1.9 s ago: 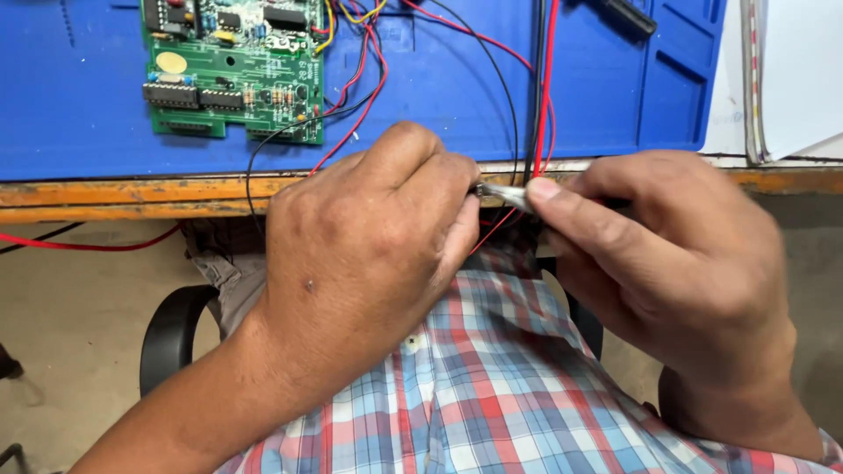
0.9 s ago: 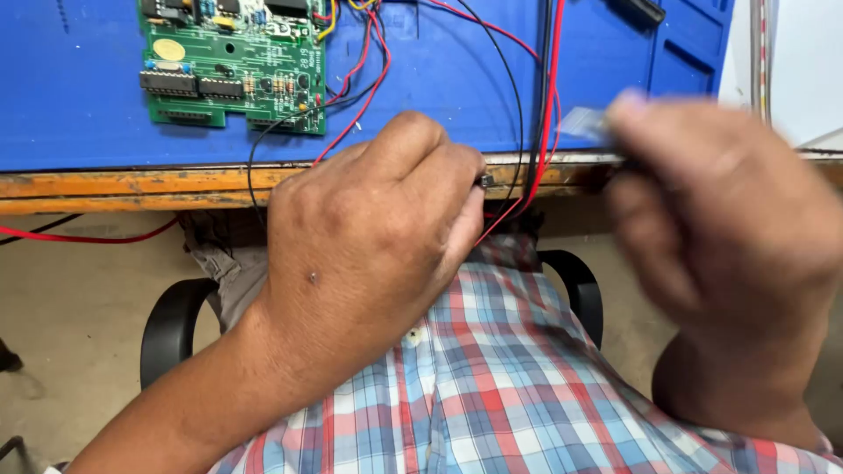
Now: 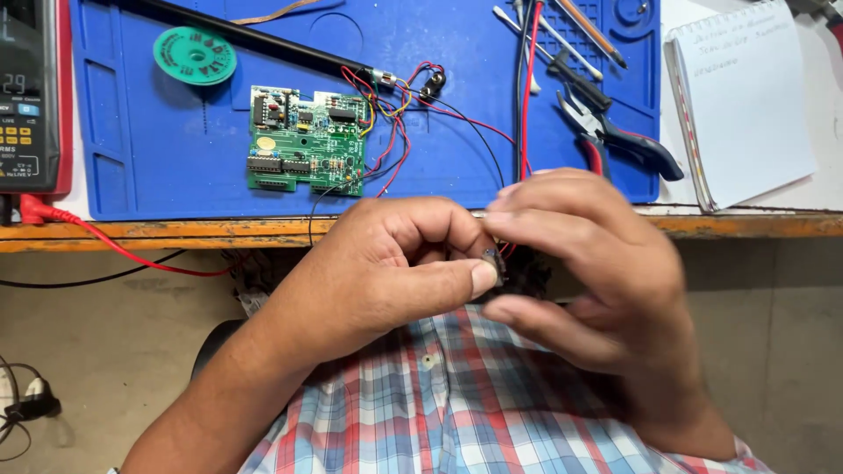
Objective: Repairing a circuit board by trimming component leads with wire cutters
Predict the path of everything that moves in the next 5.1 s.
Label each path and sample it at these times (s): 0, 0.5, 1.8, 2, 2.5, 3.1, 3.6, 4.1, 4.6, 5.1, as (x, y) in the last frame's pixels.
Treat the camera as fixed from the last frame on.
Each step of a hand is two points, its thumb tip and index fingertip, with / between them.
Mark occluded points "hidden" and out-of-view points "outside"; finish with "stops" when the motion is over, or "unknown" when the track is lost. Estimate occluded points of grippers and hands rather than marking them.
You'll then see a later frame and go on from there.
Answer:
small silver metal-can component: (493, 263) (488, 300) (390, 216) (388, 209) (333, 117) (343, 121) (343, 118) (344, 119) (324, 103) (324, 103)
left hand: (490, 274)/(472, 285) (477, 299)/(463, 308) (381, 218)/(375, 215) (378, 215)/(376, 211) (325, 129)/(320, 130) (328, 128)/(325, 125) (325, 114)/(319, 134) (326, 114)/(317, 135) (288, 197)/(272, 94) (298, 186)/(287, 103)
right hand: (493, 306)/(500, 224) (474, 321)/(483, 277) (413, 226)/(415, 217) (411, 226)/(412, 217) (486, 222)/(489, 190) (480, 233)/(481, 199) (481, 234)/(482, 200) (481, 234)/(482, 197) (474, 202)/(472, 163) (374, 93)/(369, 74)

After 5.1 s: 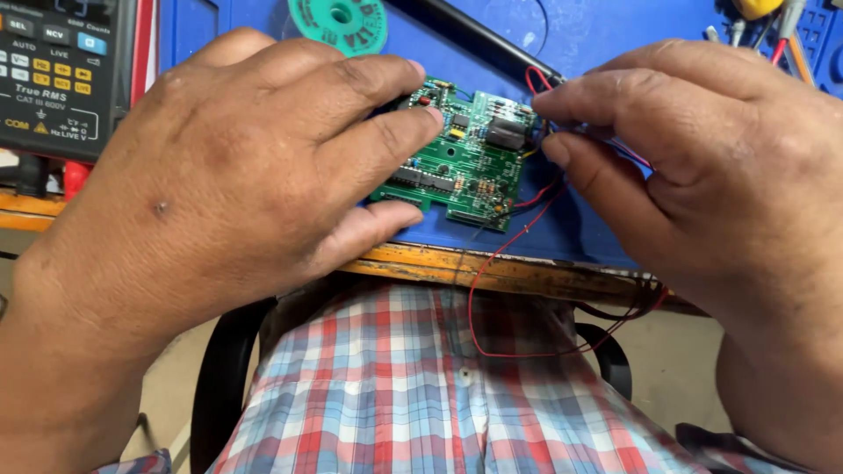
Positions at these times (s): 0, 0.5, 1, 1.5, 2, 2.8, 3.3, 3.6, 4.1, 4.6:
red and dark blue handled pliers: hidden hidden hidden hidden hidden (762, 219) (833, 302) (641, 348) (638, 354) (637, 354)
small silver metal-can component: (506, 136) (507, 114) (501, 113) (499, 116) (541, 185) (578, 146) (632, 229) (677, 300) (679, 358) (676, 371)
green circuit board with attached wires: (450, 151) (458, 142) (460, 140) (458, 139) (467, 164) stops
left hand: (407, 213)/(427, 113) (436, 192)/(428, 115) (438, 190)/(425, 113) (439, 191)/(424, 114) (525, 195)/(527, 161) (532, 158)/(549, 109) (570, 223)/(584, 201) (614, 272)/(596, 292) (613, 316)/(583, 319) (616, 325)/(581, 332)
right hand: (546, 123)/(545, 97) (524, 122)/(526, 114) (523, 118)/(524, 123) (522, 121)/(524, 131) (550, 182)/(582, 137) (727, 284)/(804, 204) outside/(796, 254) (636, 386)/(579, 334) (637, 401)/(577, 349) (638, 403)/(581, 350)

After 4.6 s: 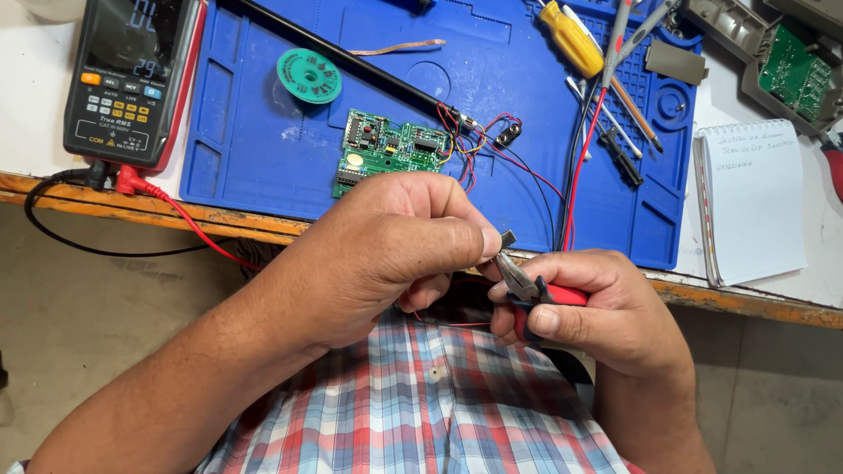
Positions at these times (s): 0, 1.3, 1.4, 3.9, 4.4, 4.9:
red and dark blue handled pliers: (537, 295) (540, 293) (540, 294) (613, 198) hidden hidden
small silver metal-can component: (506, 240) (511, 238) (510, 238) (434, 145) stops
green circuit board with attached wires: (390, 158) (390, 158) (390, 158) (390, 158) (396, 126) (390, 136)
left hand: (493, 241)/(477, 254) (495, 237)/(481, 258) (495, 236)/(483, 256) (412, 113)/(382, 160) (374, 169)/(385, 126) (359, 201)/(391, 109)
right hand: (533, 321)/(501, 298) (526, 318)/(500, 287) (529, 320)/(500, 285) (603, 209)/(619, 180) unknown

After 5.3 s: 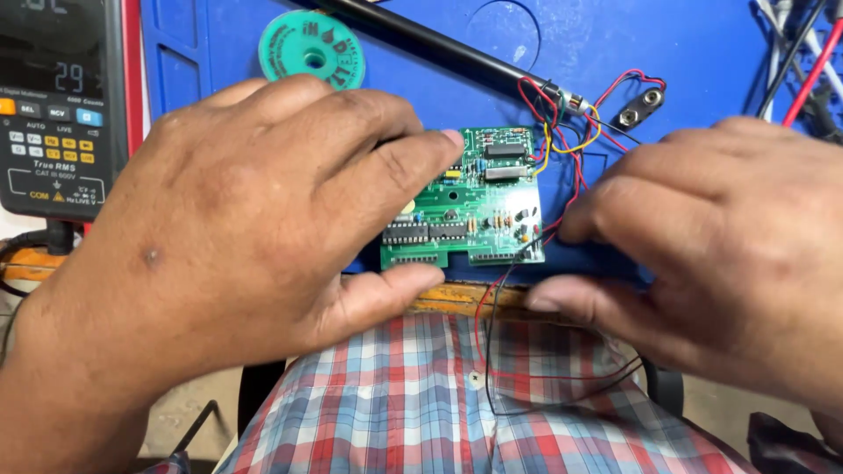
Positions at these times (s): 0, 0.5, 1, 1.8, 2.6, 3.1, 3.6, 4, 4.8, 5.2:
small silver metal-can component: (504, 174) (526, 161) (520, 144) (524, 149) (520, 140) (520, 142) (526, 145) (527, 143) (525, 143) (514, 138)
green circuit board with attached wires: (454, 196) (471, 193) (475, 184) (476, 194) (475, 190) stops
left hand: (430, 275)/(439, 140) (481, 174)/(454, 179) (477, 118)/(460, 169) (501, 139)/(484, 158) (497, 141)/(493, 145) (497, 143)/(491, 149) (478, 125)/(472, 166) (482, 124)/(469, 168) (493, 125)/(470, 167) (474, 149)/(499, 129)
right hand: (530, 293)/(580, 231) (521, 250)/(607, 233) (530, 235)/(570, 217) (534, 243)/(570, 225) (532, 244)/(569, 222) (532, 242)/(567, 221) (534, 244)/(565, 219) (537, 243)/(565, 216) (532, 239)/(565, 212) (540, 233)/(570, 208)

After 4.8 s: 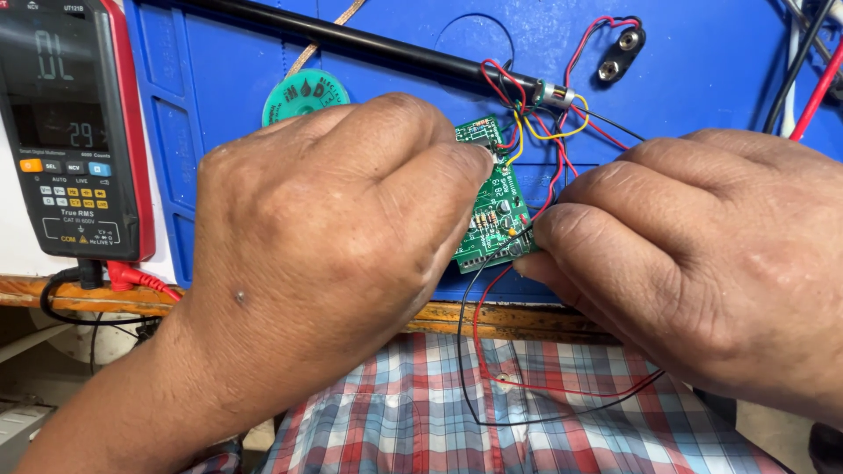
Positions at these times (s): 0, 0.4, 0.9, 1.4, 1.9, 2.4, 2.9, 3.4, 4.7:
small silver metal-can component: (497, 159) (483, 156) (483, 153) (488, 152) (489, 152) (490, 154) (489, 150) (474, 159) hidden
green circuit board with attached wires: (457, 205) (453, 202) (453, 200) (450, 203) (450, 201) (451, 201) (448, 199) (428, 198) (452, 190)
left hand: (464, 142)/(439, 189) (444, 169)/(465, 148) (463, 154)/(453, 169) (447, 149)/(457, 166) (443, 144)/(435, 180) (455, 140)/(424, 189) (448, 149)/(417, 185) (466, 290)/(466, 128) (430, 198)/(432, 137)
right hand: (515, 258)/(554, 226) (521, 252)/(556, 223) (522, 251)/(555, 225) (521, 249)/(558, 224) (519, 252)/(559, 223) (515, 253)/(553, 219) (515, 252)/(551, 216) (516, 251)/(560, 223) (642, 164)/(652, 144)

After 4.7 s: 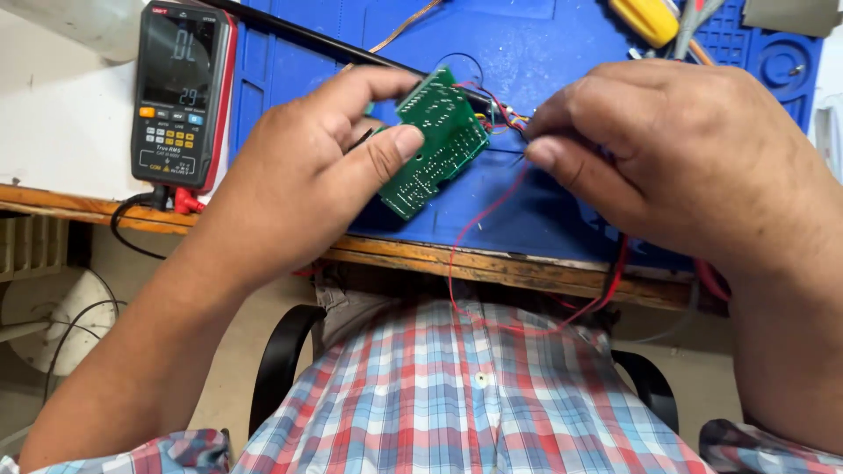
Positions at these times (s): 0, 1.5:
green circuit board with attached wires: (429, 142) (404, 143)
left hand: (415, 139)/(420, 112) (374, 177)/(352, 118)

